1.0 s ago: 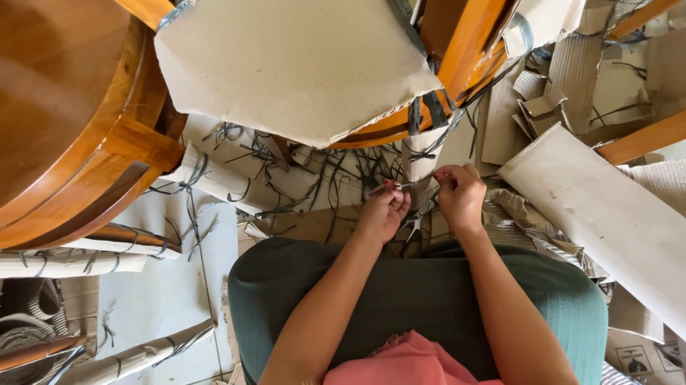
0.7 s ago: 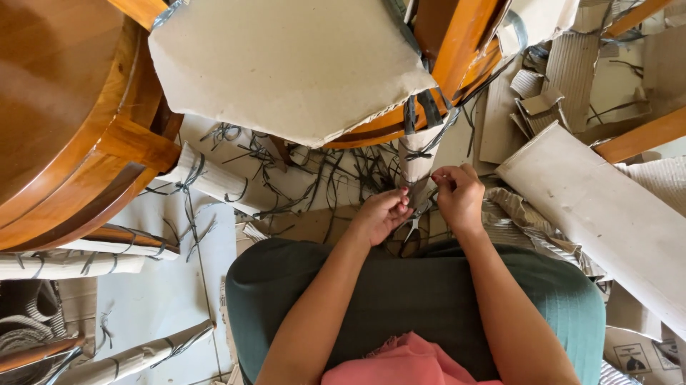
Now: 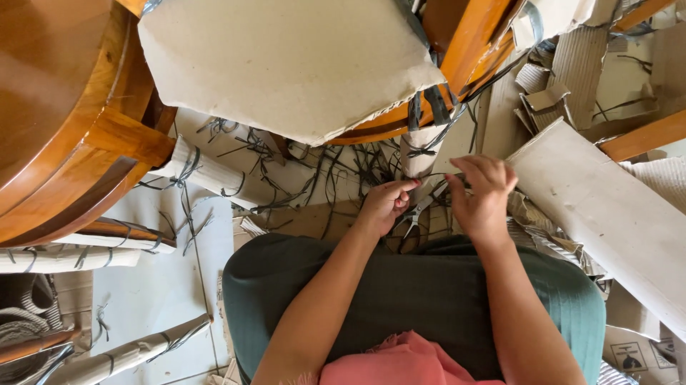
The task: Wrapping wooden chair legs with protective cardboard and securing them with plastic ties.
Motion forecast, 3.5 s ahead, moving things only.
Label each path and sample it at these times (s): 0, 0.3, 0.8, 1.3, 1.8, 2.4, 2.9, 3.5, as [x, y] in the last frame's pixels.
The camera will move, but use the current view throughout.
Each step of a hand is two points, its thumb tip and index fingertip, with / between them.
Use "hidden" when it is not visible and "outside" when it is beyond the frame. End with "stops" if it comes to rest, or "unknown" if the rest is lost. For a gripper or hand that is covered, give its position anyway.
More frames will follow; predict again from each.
dark plastic tie string: [424, 178] [423, 177] [421, 185] [419, 190] [419, 187] stops
right hand: [448, 175]/[453, 163] [430, 177]/[433, 174] [426, 194]/[425, 191] [421, 199]/[422, 197] [425, 197]/[422, 194] [429, 184]/[430, 183] stops

